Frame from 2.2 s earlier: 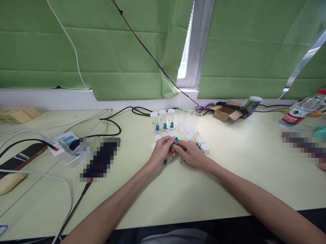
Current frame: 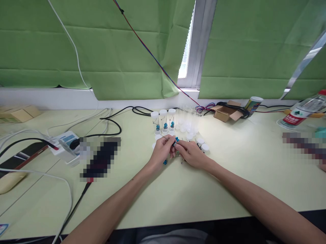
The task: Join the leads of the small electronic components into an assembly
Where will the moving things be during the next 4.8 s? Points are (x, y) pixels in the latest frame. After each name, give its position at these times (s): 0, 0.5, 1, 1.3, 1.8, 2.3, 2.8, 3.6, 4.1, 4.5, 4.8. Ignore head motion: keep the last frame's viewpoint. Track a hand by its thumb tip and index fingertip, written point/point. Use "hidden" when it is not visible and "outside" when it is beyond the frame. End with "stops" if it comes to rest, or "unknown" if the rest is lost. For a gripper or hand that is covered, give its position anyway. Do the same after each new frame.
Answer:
right hand: (176, 145)/(179, 154) (175, 146)/(178, 155) (175, 146)/(177, 156) (175, 147)/(177, 156) (175, 147)/(177, 156) (175, 147)/(177, 156) (175, 147)/(177, 156) (176, 144)/(179, 155) (176, 144)/(178, 149) (178, 142)/(179, 149) (179, 141)/(182, 148)

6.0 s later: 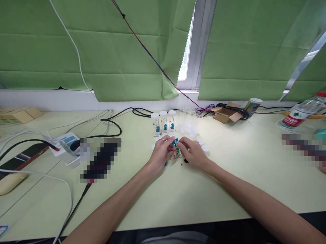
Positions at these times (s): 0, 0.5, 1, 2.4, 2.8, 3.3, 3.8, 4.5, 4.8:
right hand: (178, 143)/(181, 149) (177, 144)/(177, 145) (178, 144)/(182, 151) (177, 145)/(177, 145) (178, 144)/(180, 150) (177, 145)/(177, 143) (179, 142)/(182, 151) (179, 142)/(183, 152) (177, 146)/(177, 144)

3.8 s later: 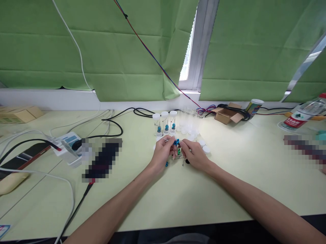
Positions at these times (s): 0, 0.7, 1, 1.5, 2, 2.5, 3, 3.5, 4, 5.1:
right hand: (181, 143)/(184, 152) (181, 143)/(185, 153) (178, 146)/(178, 144) (180, 144)/(180, 148) (179, 147)/(178, 146) (180, 143)/(183, 152) (179, 146)/(179, 148) (178, 148)/(178, 145) (178, 146)/(178, 146) (179, 144)/(179, 150)

